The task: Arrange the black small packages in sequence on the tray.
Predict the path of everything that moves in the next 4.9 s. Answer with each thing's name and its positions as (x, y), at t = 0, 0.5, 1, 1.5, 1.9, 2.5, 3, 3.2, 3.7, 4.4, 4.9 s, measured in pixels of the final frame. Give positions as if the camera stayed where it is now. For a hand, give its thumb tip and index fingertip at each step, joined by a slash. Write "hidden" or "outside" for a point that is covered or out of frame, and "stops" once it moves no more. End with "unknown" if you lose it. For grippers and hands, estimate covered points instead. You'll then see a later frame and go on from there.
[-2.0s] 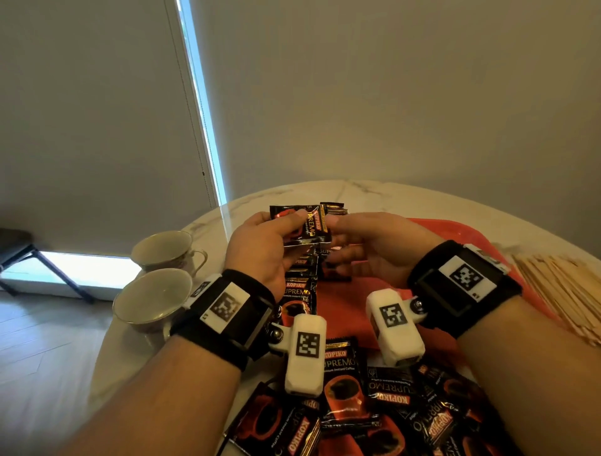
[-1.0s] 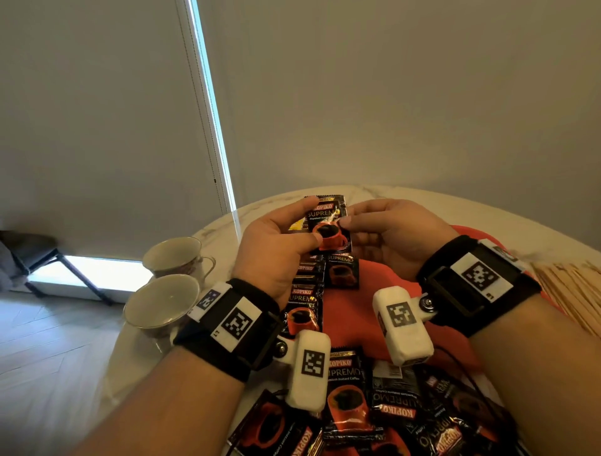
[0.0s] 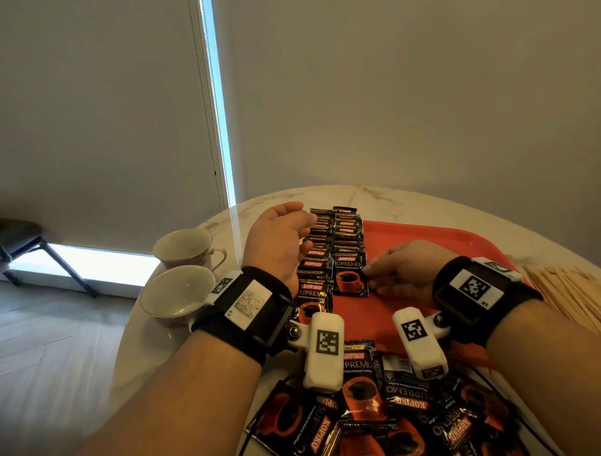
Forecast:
bunch of black coffee sachets: (352, 414) (352, 414) (352, 414) (327, 405) (321, 388) (311, 392) (306, 384) (301, 388) (296, 379) (291, 385) (286, 394)
left hand: (311, 220)/(304, 205) (307, 219)/(302, 208) (325, 210)/(324, 206) outside/(317, 379) outside/(320, 390) outside/(299, 401) outside/(304, 368) outside/(291, 403) outside/(282, 419) outside/(325, 378) outside/(293, 422)
right hand: (365, 275)/(366, 273) (369, 269)/(369, 275) (363, 319)/(356, 296) outside/(320, 400) outside/(351, 429) outside/(337, 441) outside/(323, 427) outside/(330, 430) outside/(331, 415) (328, 453)/(300, 382) outside/(300, 395)

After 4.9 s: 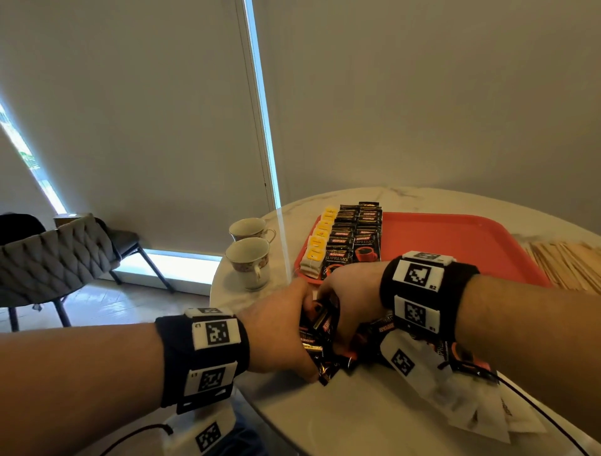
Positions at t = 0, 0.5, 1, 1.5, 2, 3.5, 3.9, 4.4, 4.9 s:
bunch of black coffee sachets: (320, 337) (312, 331) (310, 311) (362, 244) (376, 231) (341, 217) (346, 215) (338, 213) (323, 210)
black coffee sachet: hidden hidden hidden hidden hidden (365, 209) (374, 206) (370, 201) (366, 243)
left hand: (320, 374)/(315, 310) (315, 371)/(297, 306) (313, 325)/(297, 283) (356, 237)/(355, 224) (384, 220)/(397, 218) (354, 210)/(349, 204) (364, 228)/(356, 209) (354, 217)/(349, 209) (334, 211)/(325, 206)
right hand: (333, 349)/(324, 315) (331, 342)/(307, 296) (325, 330)/(302, 286) (366, 244)/(354, 213) (374, 230)/(369, 206) (378, 227)/(377, 214) (378, 225)/(377, 218) (380, 222)/(381, 219) (384, 257)/(383, 255)

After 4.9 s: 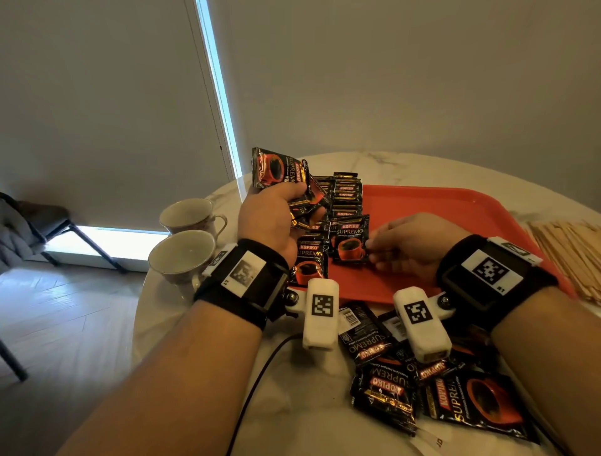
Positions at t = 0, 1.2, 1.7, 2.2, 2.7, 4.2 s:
bunch of black coffee sachets: (289, 186) (323, 205) (312, 199) (308, 188) (289, 188) (310, 190)
black coffee sachet: hidden hidden (352, 198) (357, 184) (356, 229) (345, 233)
left hand: (304, 189)/(292, 182) (340, 223)/(335, 193) (326, 183)/(320, 180) (336, 202)/(320, 177) (309, 188)/(292, 173) (334, 202)/(323, 180)
right hand: (369, 249)/(367, 245) (367, 193)/(363, 196) (368, 211)/(366, 200) (369, 188)/(370, 181) (374, 232)/(374, 229) (361, 233)/(355, 204)

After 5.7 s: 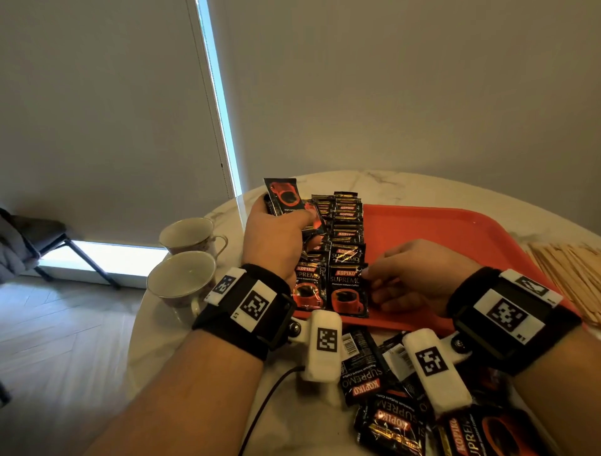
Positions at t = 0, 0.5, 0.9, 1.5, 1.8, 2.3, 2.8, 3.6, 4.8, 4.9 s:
bunch of black coffee sachets: (293, 207) (294, 207) (294, 209) (305, 218) (305, 216) (307, 218) (302, 214) (301, 213) (296, 213) (291, 211)
left hand: (312, 211)/(298, 196) (312, 211)/(299, 196) (313, 215)/(299, 198) (325, 232)/(313, 210) (325, 231)/(312, 210) (327, 233)/(313, 211) (322, 228)/(309, 207) (319, 220)/(309, 202) (305, 217)/(300, 201) (302, 216)/(298, 202)
right hand: (362, 279)/(366, 282) (364, 280)/(364, 282) (369, 274)/(367, 275) (368, 269)/(363, 272) (373, 258)/(369, 261) (376, 250)/(369, 250) (371, 255)/(370, 258) (373, 190)/(369, 206) (368, 201)/(355, 218) (369, 200)/(356, 217)

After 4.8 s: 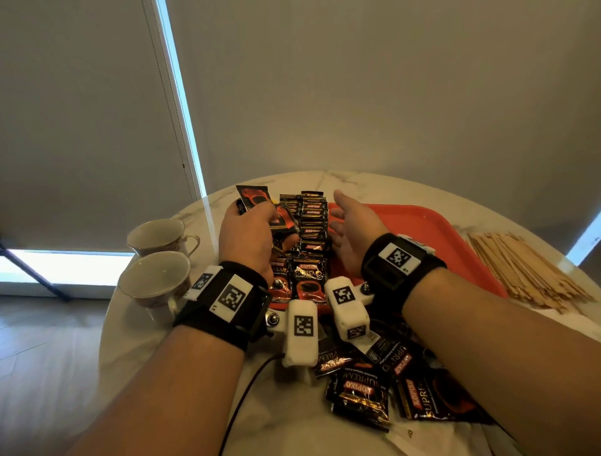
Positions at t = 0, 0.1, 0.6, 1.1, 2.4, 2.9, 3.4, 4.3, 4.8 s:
bunch of black coffee sachets: (268, 212) (263, 210) (266, 210) (294, 214) (267, 209) (269, 209) (269, 212) (271, 212) (268, 207)
black coffee sachet: hidden hidden hidden hidden (312, 214) (336, 202) (345, 207) (336, 205) hidden
left hand: (277, 215)/(271, 200) (274, 214)/(269, 201) (277, 216)/(272, 202) (315, 227)/(301, 206) (296, 215)/(276, 192) (282, 212)/(270, 196) (276, 215)/(266, 195) (277, 216)/(272, 196) (293, 210)/(274, 196)
right hand: (334, 200)/(323, 215) (335, 199)/(323, 214) (341, 213)/(335, 227) (333, 202)/(326, 212) (307, 233)/(306, 226) (341, 212)/(340, 209) (355, 209)/(361, 204) (344, 212)/(344, 214) (310, 217)/(319, 212)

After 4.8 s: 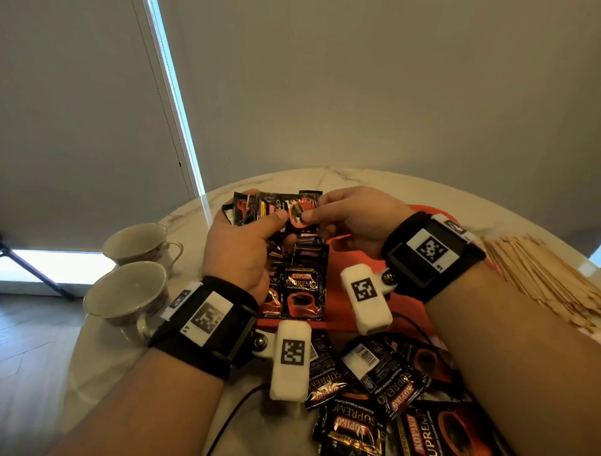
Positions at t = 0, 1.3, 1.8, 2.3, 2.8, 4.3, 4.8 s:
black coffee sachet: (289, 212) (356, 207) (340, 215) (339, 215) (338, 214) hidden (337, 203)
black coffee sachet: hidden hidden hidden hidden hidden (341, 205) (341, 221)
left hand: (283, 214)/(262, 198) (262, 220)/(250, 201) (263, 220)/(253, 202) (262, 220)/(252, 200) (263, 218)/(258, 204) (260, 212)/(258, 210) (261, 216)/(259, 209)
right hand: (302, 222)/(311, 216) (363, 218)/(365, 221) (349, 219)/(353, 220) (359, 218)/(356, 220) (338, 227)/(341, 230) (352, 214)/(353, 208) (354, 226)/(355, 227)

